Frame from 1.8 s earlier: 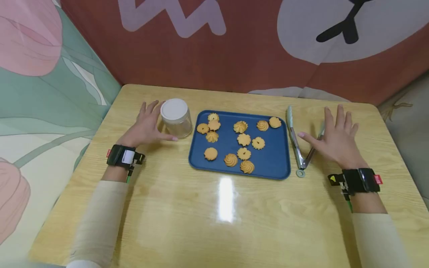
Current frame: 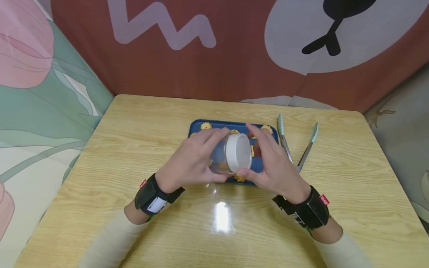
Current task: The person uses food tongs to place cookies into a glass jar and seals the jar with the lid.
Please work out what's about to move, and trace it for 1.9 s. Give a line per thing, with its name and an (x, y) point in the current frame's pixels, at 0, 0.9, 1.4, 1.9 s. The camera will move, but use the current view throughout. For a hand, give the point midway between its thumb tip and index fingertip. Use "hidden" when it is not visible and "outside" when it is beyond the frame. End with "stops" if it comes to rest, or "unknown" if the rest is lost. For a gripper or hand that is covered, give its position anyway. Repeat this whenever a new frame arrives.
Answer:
clear glass jar: (224, 154) (231, 168) (228, 154) (226, 155)
white jar lid: (239, 153) (249, 168) (242, 154) (242, 155)
left hand: (232, 155) (243, 168) (234, 152) (235, 155)
right hand: (245, 147) (246, 161) (241, 144) (238, 150)

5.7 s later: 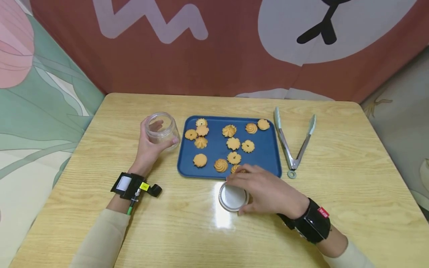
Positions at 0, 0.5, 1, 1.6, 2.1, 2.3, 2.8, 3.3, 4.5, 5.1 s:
metal tongs with mint tips: (294, 141) (294, 141) (294, 141) (295, 142) (301, 138) (310, 121) (311, 116) (308, 133) (309, 131) (299, 130)
right hand: (233, 201) (248, 171) (301, 128) (298, 133) (305, 125) (311, 111) (303, 118) (294, 130) (293, 132) (283, 129)

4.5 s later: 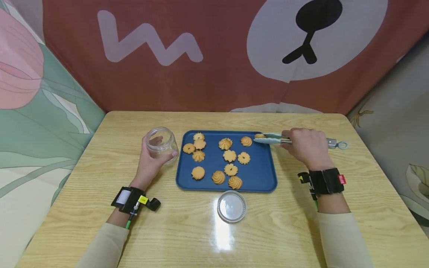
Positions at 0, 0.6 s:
metal tongs with mint tips: (298, 140) (289, 139)
round scalloped cookie: (260, 136) (250, 134)
right hand: (285, 142) (275, 139)

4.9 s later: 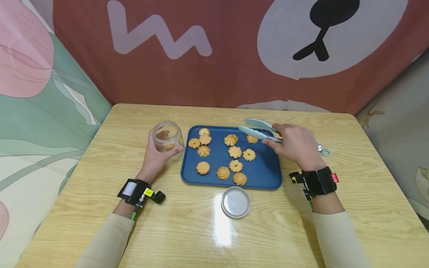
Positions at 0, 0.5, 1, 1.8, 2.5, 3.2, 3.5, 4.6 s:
metal tongs with mint tips: (282, 138) (287, 147) (287, 149) (287, 149) (286, 145) (277, 134) (271, 128) (225, 124)
swirl cookie: (252, 138) (252, 138) (252, 138) (252, 137) (250, 134) (238, 124) (230, 119) (185, 122)
right hand: (270, 135) (277, 144) (276, 146) (277, 145) (275, 142) (265, 131) (257, 126) (212, 123)

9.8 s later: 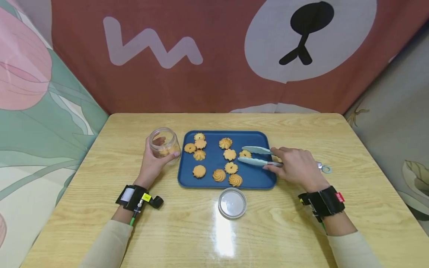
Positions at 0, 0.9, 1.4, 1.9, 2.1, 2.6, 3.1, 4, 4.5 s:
metal tongs with mint tips: (283, 161) (273, 151) (256, 142) (234, 134) (222, 133) (198, 136) (196, 135) (236, 136) (257, 148)
flower cookie with centre hole: (245, 155) (234, 145) (217, 137) (196, 131) (185, 130) (162, 136) hidden hidden hidden
right hand: (270, 160) (259, 150) (242, 142) (222, 134) (210, 134) (187, 138) (186, 136) (225, 136) (245, 148)

